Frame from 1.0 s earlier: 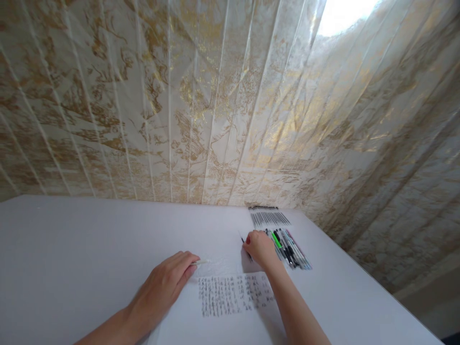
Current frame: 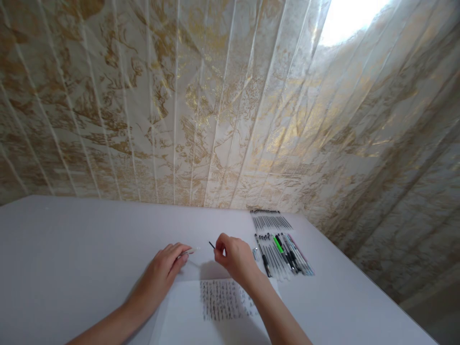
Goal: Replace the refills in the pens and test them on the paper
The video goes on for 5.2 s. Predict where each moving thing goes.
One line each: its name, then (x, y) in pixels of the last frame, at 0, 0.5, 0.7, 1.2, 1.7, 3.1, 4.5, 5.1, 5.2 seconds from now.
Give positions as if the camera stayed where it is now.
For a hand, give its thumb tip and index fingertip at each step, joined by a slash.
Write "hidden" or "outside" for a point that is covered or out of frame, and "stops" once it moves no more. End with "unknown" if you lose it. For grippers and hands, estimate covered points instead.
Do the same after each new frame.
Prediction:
white pen with pale blue end: (187, 252) (188, 249) (189, 250) (193, 250) (191, 248) (199, 258) stops
thin black ink refill: (214, 247) (221, 246) (221, 246) (213, 237) (199, 241) hidden hidden hidden hidden
left hand: (189, 255)/(194, 255) (188, 252)/(193, 251) (188, 253)/(194, 252) (191, 256)/(197, 258) (188, 255)/(192, 263) (192, 262)/(202, 259) (194, 264)/(203, 261) (193, 266)/(201, 264) (192, 265)/(201, 264)
right hand: (221, 252)/(217, 251) (228, 245)/(224, 250) (229, 244)/(225, 249) (240, 229)/(236, 224) (260, 246)/(254, 249) (209, 254)/(208, 261) (205, 259)/(209, 262) (209, 266)/(207, 261) (211, 262)/(208, 259)

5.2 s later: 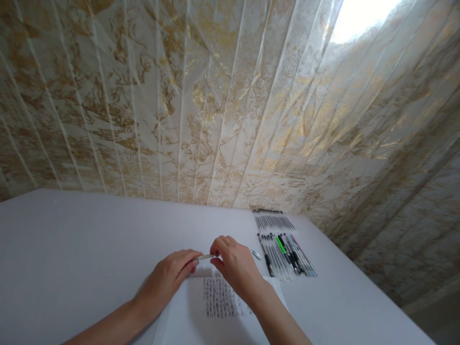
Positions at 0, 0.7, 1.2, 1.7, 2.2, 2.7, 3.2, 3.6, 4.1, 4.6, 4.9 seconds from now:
white pen with pale blue end: (206, 257) (203, 261) (237, 297) (234, 308) (234, 308) (231, 300) (229, 303) (230, 304) (232, 302) (257, 291) (261, 261)
left hand: (196, 262)/(204, 261) (198, 266)/(202, 258) (201, 279)/(196, 282) (199, 280)/(193, 286) (199, 280)/(194, 286) (202, 281)/(195, 287) (202, 283)/(195, 288) (201, 282)/(195, 287) (201, 284)/(195, 288) (204, 283)/(195, 287) (203, 278)/(195, 285)
right hand: (214, 259)/(212, 257) (215, 260)/(217, 263) (219, 297)/(217, 298) (214, 308)/(216, 314) (214, 310)/(216, 315) (212, 308)/(212, 310) (210, 311)/(211, 316) (211, 310)/(212, 314) (213, 311)/(214, 314) (232, 274)/(228, 274) (265, 251)/(259, 248)

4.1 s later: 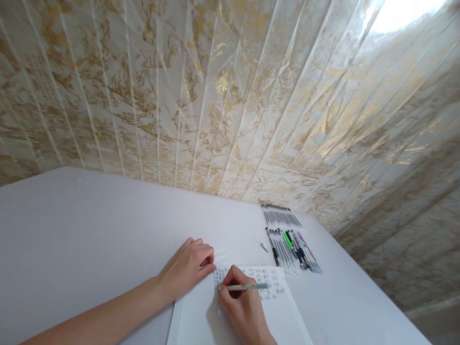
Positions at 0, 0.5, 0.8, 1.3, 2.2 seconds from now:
white pen with pale blue end: (244, 287) (269, 280) (270, 253) (226, 254) (236, 232)
small pale blue pen cap: (264, 246) (264, 246) (264, 246) (217, 248) (214, 243)
left hand: (214, 267)/(209, 270) (217, 266)/(209, 270) (217, 263)/(209, 268) (217, 249)/(220, 247) (214, 238)/(216, 248)
right hand: (226, 292)/(228, 295) (246, 262)/(241, 261) (275, 244)/(268, 241) (227, 250)/(216, 246) (220, 231)/(225, 238)

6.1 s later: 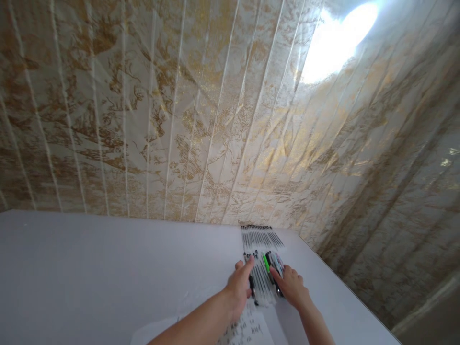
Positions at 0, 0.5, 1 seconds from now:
bunch of assorted pens: (266, 276) (258, 273) (227, 266)
right hand: (274, 268)/(280, 269) (262, 277)/(258, 269) (245, 266)/(238, 261)

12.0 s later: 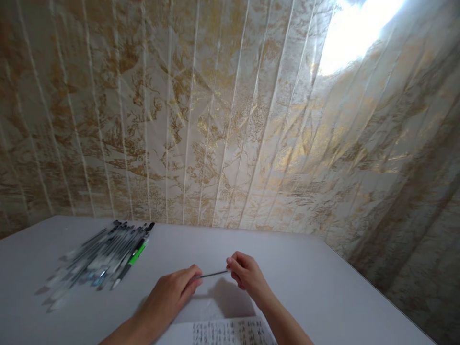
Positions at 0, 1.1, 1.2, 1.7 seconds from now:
slim clear pen with black ink: (213, 274) (197, 283) stops
small dark pen cap: (229, 270) (219, 275) stops
left hand: (200, 281)/(200, 286) (192, 284)/(190, 298) (194, 287)/(194, 290) (191, 288)/(192, 285)
right hand: (229, 258)/(231, 272) (220, 266)/(225, 284) stops

